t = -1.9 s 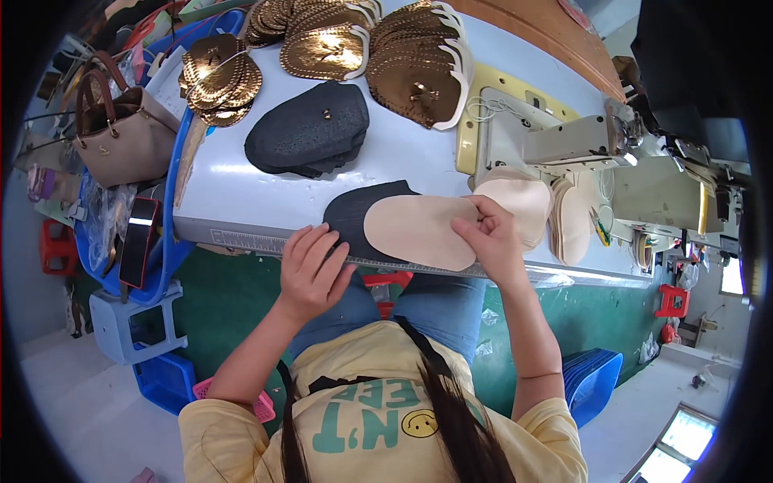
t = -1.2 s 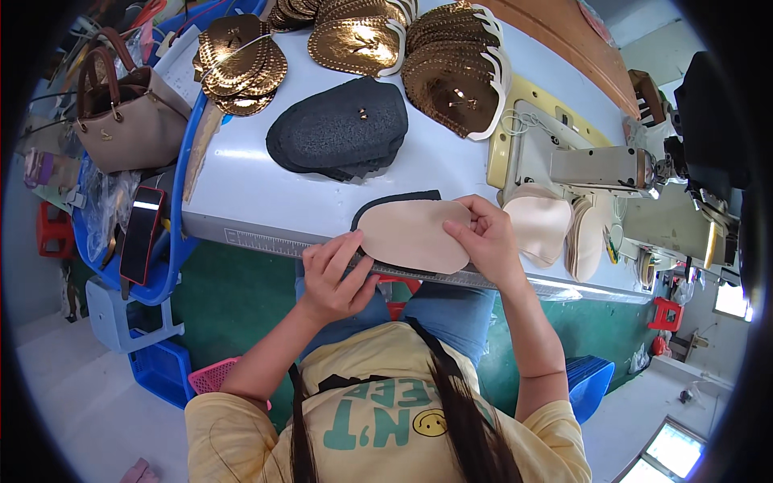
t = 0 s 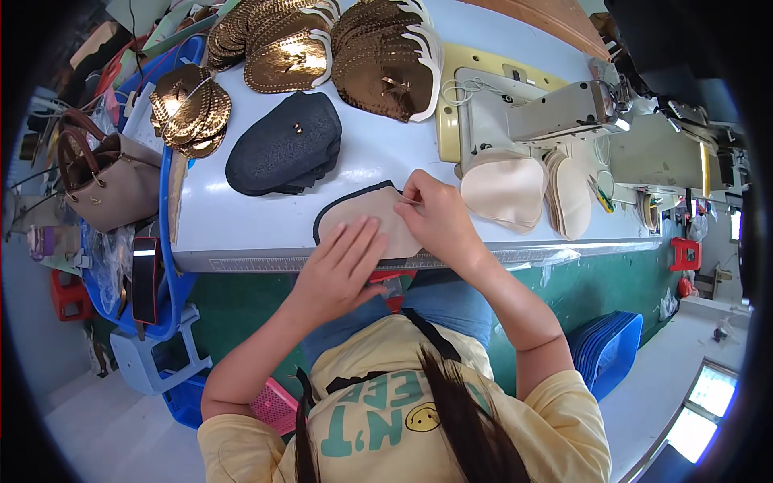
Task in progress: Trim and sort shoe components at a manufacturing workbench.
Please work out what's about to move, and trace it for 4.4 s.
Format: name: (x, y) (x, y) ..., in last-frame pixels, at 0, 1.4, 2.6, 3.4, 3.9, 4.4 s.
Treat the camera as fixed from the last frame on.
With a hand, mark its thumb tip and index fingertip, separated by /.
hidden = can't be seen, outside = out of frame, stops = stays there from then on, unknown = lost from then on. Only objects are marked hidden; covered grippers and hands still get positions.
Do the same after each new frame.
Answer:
beige lining piece: (368, 225) (206, 214) stops
black leather shoe upper: (350, 197) (217, 254) (218, 235) stops
beige lining piece: (502, 192) (495, 188) (502, 192) (411, 222) (381, 222) (380, 219)
black leather shoe upper: (284, 140) (284, 140) (318, 135) (343, 216) (357, 193) (355, 192)
left hand: (379, 290)/(377, 231) (229, 237)/(199, 201) (317, 176)/(318, 162) (350, 269)/(344, 251) (354, 274)/(348, 256) (366, 274)/(351, 244)
right hand: (398, 202)/(413, 198) (519, 181)/(518, 164) (522, 185)/(522, 176) (446, 201)/(445, 187) (409, 202)/(409, 191) (421, 197)/(424, 179)

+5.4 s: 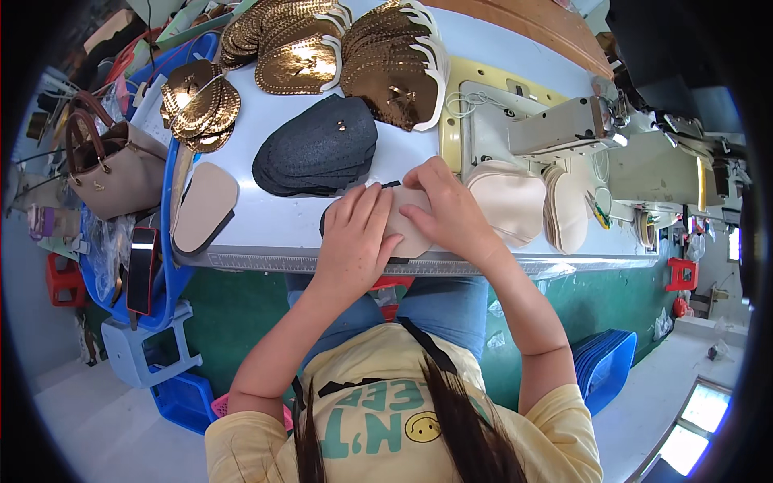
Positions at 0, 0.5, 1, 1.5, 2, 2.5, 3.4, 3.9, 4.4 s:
beige lining piece: (396, 221) (455, 241) (498, 227) (459, 249) (456, 241) (476, 207) (389, 230) (387, 227) (400, 221)
beige lining piece: hidden (394, 216) (229, 175) (207, 197) stops
black leather shoe upper: (386, 185) (379, 183) (234, 234) (224, 215) stops
black leather shoe upper: (316, 141) (316, 141) (316, 141) (319, 141) (320, 140) (381, 226) (365, 200) (368, 197) (393, 189)
left hand: (395, 239)/(387, 191) (399, 271)/(393, 192) (236, 221)/(223, 179) (329, 166)/(317, 129) (326, 163)/(320, 134) (358, 273)/(358, 251) (357, 276)/(349, 263) (375, 286)/(362, 236) (414, 287)/(406, 207)
right hand: (412, 201)/(414, 184) (467, 235)/(473, 231) (529, 217)/(532, 213) (492, 226)/(495, 216) (490, 218)/(493, 210) (518, 202)/(518, 196) (422, 212)/(424, 201) (423, 212)/(436, 205) (426, 218)/(430, 211)

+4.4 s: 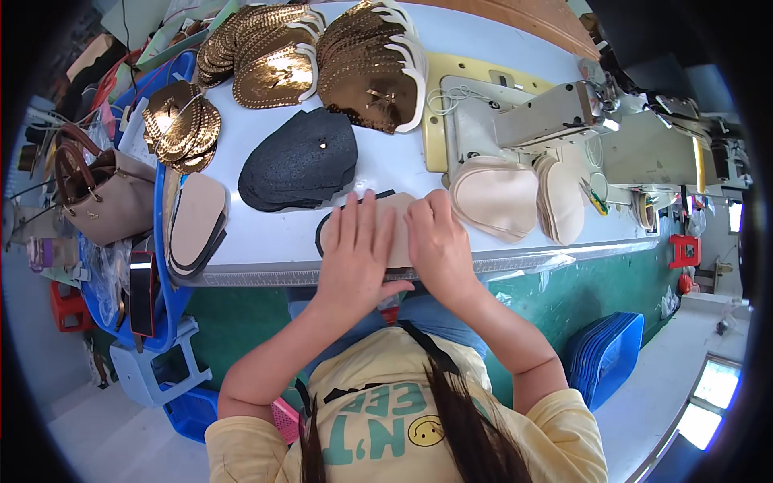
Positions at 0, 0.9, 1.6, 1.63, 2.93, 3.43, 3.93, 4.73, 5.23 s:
beige lining piece: (386, 228) (195, 230) stops
black leather shoe upper: (377, 196) hidden hidden hidden (215, 250) stops
black leather shoe upper: (300, 157) (302, 156) (384, 241) (384, 241) (360, 203) (365, 202) stops
beige lining piece: (495, 199) (490, 196) (490, 195) (490, 196) (382, 231) (382, 229) (381, 235) (458, 260) (447, 244)
black leather shoe upper: hidden hidden (296, 160) (296, 160) (296, 160) (296, 160) (296, 160) (297, 147) (369, 239)
left hand: (408, 291)/(392, 213) (277, 199)/(267, 157) (359, 273)/(377, 246) (362, 275)/(377, 245) (361, 282)/(352, 266) (387, 286)/(359, 243) (342, 242)/(337, 219) (302, 183)/(295, 159) (380, 289)/(373, 261)
right hand: (413, 222)/(416, 214) (515, 186)/(517, 171) (511, 189)/(519, 178) (513, 189)/(521, 180) (412, 213)/(412, 197) (418, 213)/(423, 187) (412, 234)/(415, 227) (484, 259)/(478, 248) (483, 226)/(482, 212)

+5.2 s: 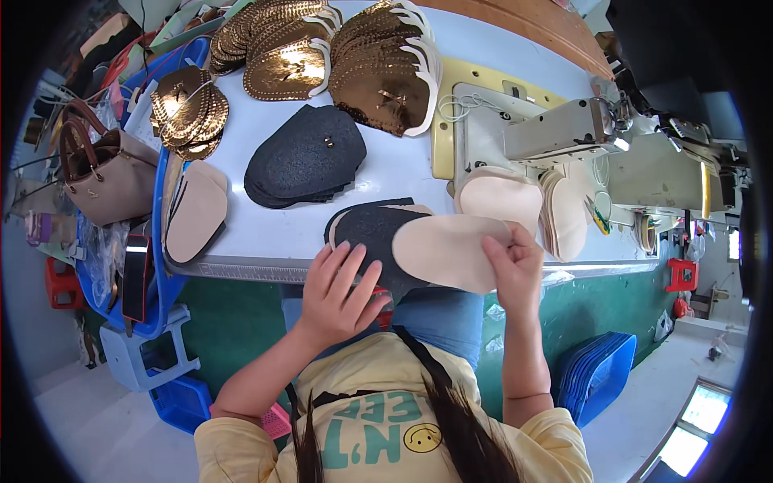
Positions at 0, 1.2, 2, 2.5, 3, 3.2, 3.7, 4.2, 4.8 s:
beige lining piece: (452, 252) (398, 239) (396, 234) (396, 234) (396, 234) (396, 234) hidden hidden hidden
black leather shoe upper: (372, 240) (379, 206) (379, 201) (378, 200) (378, 200) hidden hidden hidden hidden
black leather shoe upper: (306, 153) (306, 153) (306, 153) (314, 147) (314, 140) (387, 231) (383, 233) (372, 199) (375, 196)
beige lining piece: (500, 199) (500, 199) (500, 199) (497, 208) (498, 207) (497, 208) (474, 228) (390, 232) (392, 229)
left hand: (379, 292)/(375, 263) (366, 285)/(365, 269) (404, 299)/(408, 222) (330, 187)/(322, 145) (316, 188)/(319, 155) (373, 259)/(389, 236) (354, 278)/(356, 260) (357, 282)/(357, 264) (385, 287)/(375, 239)
right hand: (488, 237)/(489, 223) (435, 226)/(440, 209) (438, 228)/(447, 217) (522, 200)/(524, 179) (525, 203)/(529, 194) (524, 213)/(530, 209) (496, 218)/(502, 210) (415, 220)/(422, 208) (427, 220)/(436, 197)

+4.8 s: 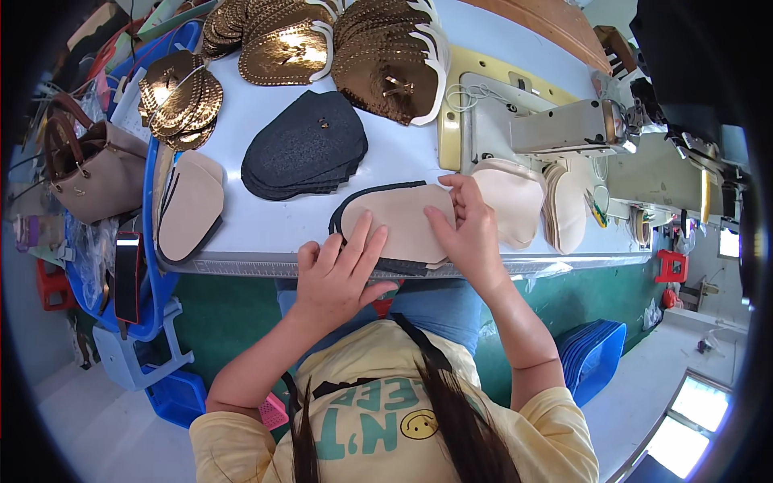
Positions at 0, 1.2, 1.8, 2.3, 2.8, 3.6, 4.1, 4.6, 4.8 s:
beige lining piece: (400, 222) (397, 221) (395, 222) (416, 215) (448, 217) (410, 220) (406, 214) stops
black leather shoe upper: (304, 141) (313, 136) (315, 135) (338, 177) (374, 222) (379, 189) (380, 183) stops
left hand: (389, 280)/(380, 231) (315, 173)/(304, 143) (288, 168)/(296, 142) (305, 230)/(318, 193) (379, 273)/(386, 246) (376, 274)/(372, 252) (384, 275)/(371, 242) (323, 186)/(312, 145) (308, 183)/(297, 138)
right hand: (432, 211)/(441, 188) (433, 212)/(433, 184) (417, 209)/(411, 188) (455, 214)/(468, 211) (480, 205)/(478, 182) (433, 201)/(428, 184) (440, 199)/(444, 176) (524, 200)/(532, 180) (525, 203)/(533, 182)

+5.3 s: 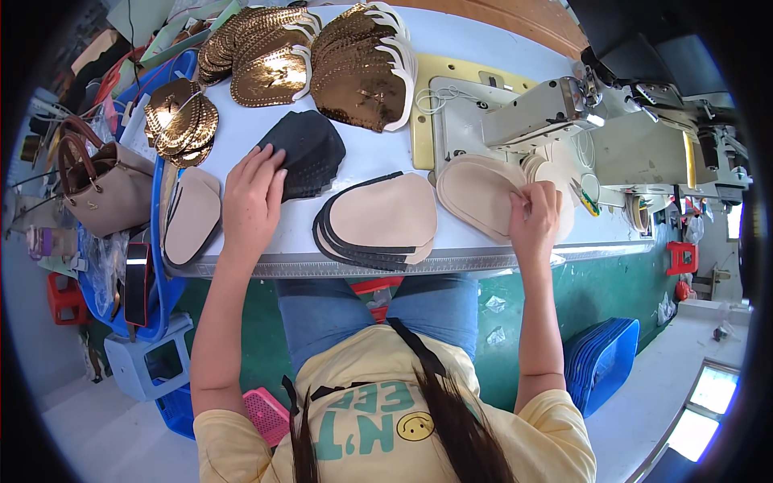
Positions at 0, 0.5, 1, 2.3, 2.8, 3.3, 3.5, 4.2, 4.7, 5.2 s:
black leather shoe upper: (300, 149) (368, 215) (363, 186) (384, 178) (368, 183) hidden hidden hidden hidden hidden
beige lining piece: (482, 193) (453, 219) (382, 214) (398, 211) (431, 211) (431, 211) (431, 211) hidden hidden hidden
black leather shoe upper: hidden (290, 157) (290, 157) (290, 157) (301, 150) (391, 214) (390, 217) (347, 220) (363, 197) (362, 196)
beige lining piece: hidden (477, 181) (477, 181) (477, 181) (482, 193) (482, 194) (484, 192) (402, 222) (378, 222) (380, 219)
left hand: (279, 179)/(282, 152) (376, 269)/(369, 231) (352, 269)/(352, 244) (388, 274)/(402, 207) (292, 175)/(289, 150) (388, 263)/(391, 218) (390, 274)/(392, 216) (367, 275)/(359, 254) stops
right hand: (519, 197)/(524, 192) (495, 202)/(496, 193) (427, 199)/(426, 181) (432, 260)/(425, 247) (498, 195)/(508, 178) (499, 196)/(511, 190) (509, 204)/(515, 203) (437, 205)/(437, 196) unknown

